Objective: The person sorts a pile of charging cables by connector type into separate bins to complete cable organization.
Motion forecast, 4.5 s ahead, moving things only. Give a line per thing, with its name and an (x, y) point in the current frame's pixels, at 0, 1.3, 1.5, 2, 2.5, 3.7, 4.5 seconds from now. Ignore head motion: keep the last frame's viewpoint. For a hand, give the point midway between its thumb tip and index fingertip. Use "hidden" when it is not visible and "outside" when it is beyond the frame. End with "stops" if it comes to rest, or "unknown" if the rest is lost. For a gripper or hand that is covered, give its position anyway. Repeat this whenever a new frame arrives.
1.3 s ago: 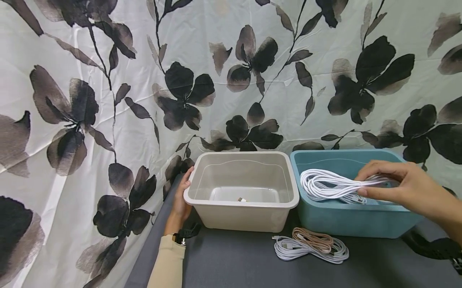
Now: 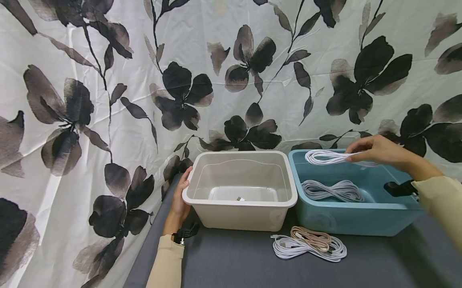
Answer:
coiled white cable: (342, 158) (329, 189) stops
right hand: (352, 157) (348, 164) (345, 175) (339, 208) (320, 239) (314, 241) (319, 242)

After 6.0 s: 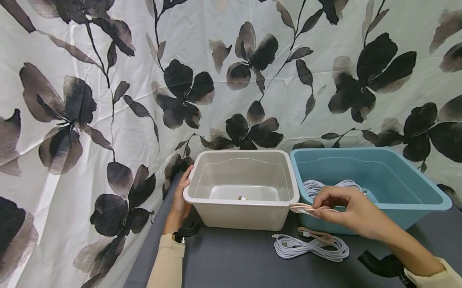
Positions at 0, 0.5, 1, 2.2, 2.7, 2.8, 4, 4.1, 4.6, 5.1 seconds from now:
small rose-gold cable bundle: (314, 210) (300, 182) (274, 163) (249, 154) (246, 167) (248, 196) stops
right hand: (321, 212) (309, 184) (284, 164) (255, 154) (250, 157) (250, 157) (303, 203) (308, 213) (314, 243) (313, 244)

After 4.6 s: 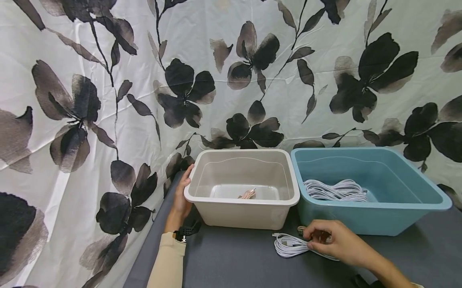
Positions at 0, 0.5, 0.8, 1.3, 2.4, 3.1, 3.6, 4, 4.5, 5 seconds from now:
coiled white cable: (308, 246) (308, 246) (309, 247) (308, 247) (308, 249) (315, 239) (327, 232) (337, 223) (346, 199) (349, 186)
right hand: (313, 243) (313, 245) (312, 245) (311, 247) (312, 250) (321, 242) (334, 235) (344, 223) (354, 203) (358, 184)

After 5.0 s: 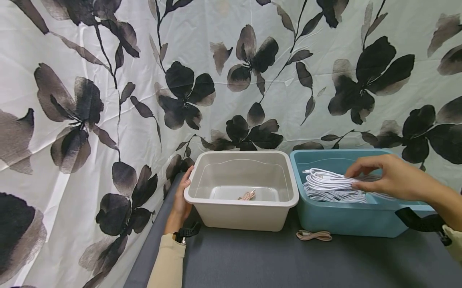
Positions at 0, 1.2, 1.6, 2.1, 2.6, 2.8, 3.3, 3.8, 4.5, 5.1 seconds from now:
coiled white cable: (347, 185) (346, 166) (341, 168) (335, 190) stops
right hand: (356, 184) (347, 165) (344, 166) (343, 161) (343, 173) (345, 183) (344, 210) (327, 231) (322, 240) (321, 241)

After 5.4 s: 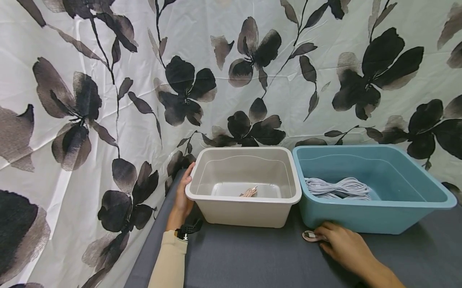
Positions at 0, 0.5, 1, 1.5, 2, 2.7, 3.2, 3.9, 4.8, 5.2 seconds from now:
small rose-gold cable bundle: (316, 237) (317, 241) (312, 241) (309, 235) (299, 223) (287, 187) (277, 172) (266, 161) (261, 158) (267, 190)
right hand: (324, 242) (324, 245) (316, 243) (311, 239) (302, 228) (291, 192) (282, 177) (272, 164) (268, 159) (270, 159)

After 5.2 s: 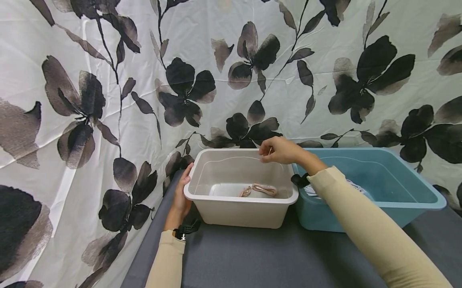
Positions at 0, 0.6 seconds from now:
right hand: (267, 159) (288, 169)

